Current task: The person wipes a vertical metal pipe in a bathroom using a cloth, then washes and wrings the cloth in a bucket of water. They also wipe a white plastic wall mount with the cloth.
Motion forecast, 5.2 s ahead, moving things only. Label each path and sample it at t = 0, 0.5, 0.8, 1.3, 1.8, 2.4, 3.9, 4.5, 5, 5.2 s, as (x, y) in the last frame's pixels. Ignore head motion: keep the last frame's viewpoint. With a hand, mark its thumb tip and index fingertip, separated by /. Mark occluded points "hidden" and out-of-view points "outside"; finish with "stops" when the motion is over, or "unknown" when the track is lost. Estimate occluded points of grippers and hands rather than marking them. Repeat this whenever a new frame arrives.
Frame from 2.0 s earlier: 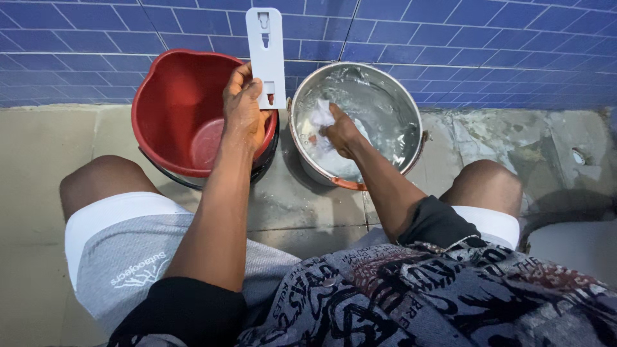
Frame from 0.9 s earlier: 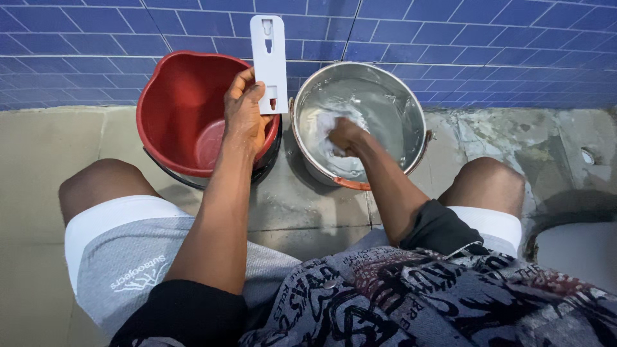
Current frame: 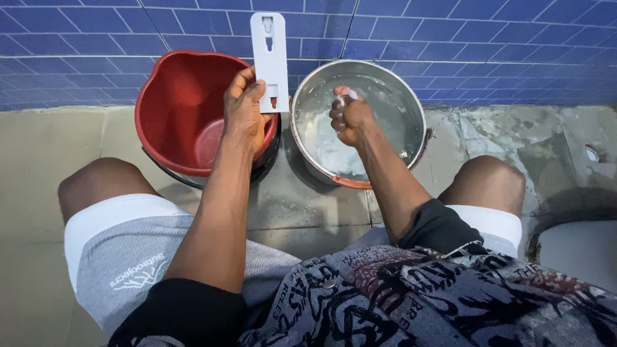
white plastic wall mount: (271, 62) (276, 62) (278, 70) outside hidden hidden hidden hidden hidden hidden
white cloth: (347, 96) (355, 81) (374, 54) outside outside hidden hidden hidden hidden hidden
left hand: (261, 80)/(263, 67) (266, 79)/(268, 68) (268, 85)/(271, 73) (236, 15)/(245, 5) unknown
right hand: (342, 92)/(338, 91) (353, 69)/(343, 93) (365, 67)/(353, 83) outside/(433, 14) outside unknown

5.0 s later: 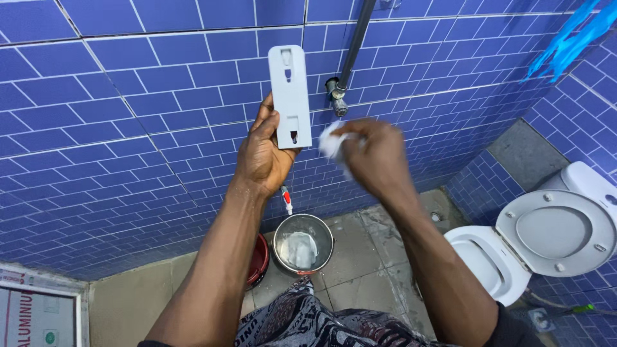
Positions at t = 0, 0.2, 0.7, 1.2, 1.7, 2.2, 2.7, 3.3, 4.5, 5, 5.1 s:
white plastic wall mount: (290, 97) (309, 106) (290, 101) (321, 118) (322, 108) (297, 98) (306, 100) (306, 103) (309, 101) (359, 116) (361, 118)
white cloth: (334, 144) (337, 74) (289, 139) (316, 82) (310, 90) (314, 137) (329, 94) (313, 105) (363, 168) (373, 175) (387, 188)
left hand: (277, 113)/(281, 90) (292, 119)/(302, 95) (266, 107)/(287, 91) (309, 118)/(325, 103) (292, 111)/(328, 98) (291, 116)/(285, 89) (297, 116)/(292, 102) (288, 111)/(315, 107) (291, 108)/(318, 99) (346, 122)/(367, 119) (351, 124)/(369, 118)
right hand: (353, 141)/(338, 134) (351, 86)/(339, 67) (305, 147)/(291, 133) (329, 98)/(315, 81) (326, 111)/(308, 93) (335, 127)/(312, 130) (331, 89)/(311, 83) (323, 98)/(319, 77) (364, 149)/(361, 138) (384, 170)/(379, 156) (399, 169)/(395, 156)

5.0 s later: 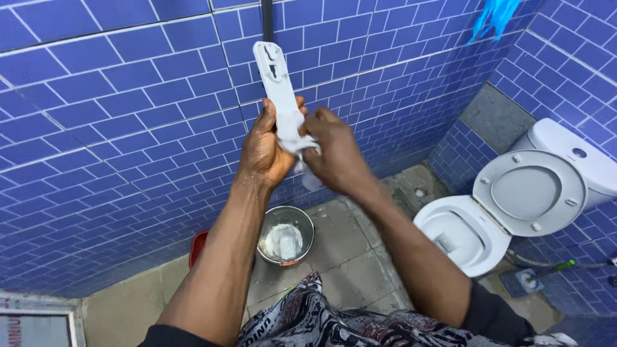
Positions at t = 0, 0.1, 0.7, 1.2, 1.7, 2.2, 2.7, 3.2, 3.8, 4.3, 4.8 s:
white plastic wall mount: (280, 94) (283, 96) (305, 66) (283, 22) (303, 23) (296, 1) (310, 2) (314, 4) outside outside outside
white cloth: (302, 152) (321, 163) (307, 18) (294, 48) (330, 16) (349, 68) outside outside (328, 63) (369, 33) (374, 23)
left hand: (266, 103)/(291, 97) (271, 104)/(293, 96) (288, 70)/(305, 57) (270, 31)/(291, 30) (287, 22)/(306, 21) (292, 4)/(303, 3) (317, 4)/outside outside outside outside outside
right hand: (312, 146)/(305, 132) (329, 142)/(325, 130) (335, 27)/(317, 7) (297, 47)/(293, 33) outside (349, 47)/(337, 41) (341, 11)/(333, 3) outside (323, 55)/(331, 43) (366, 29)/(370, 23) (369, 20)/(372, 13)

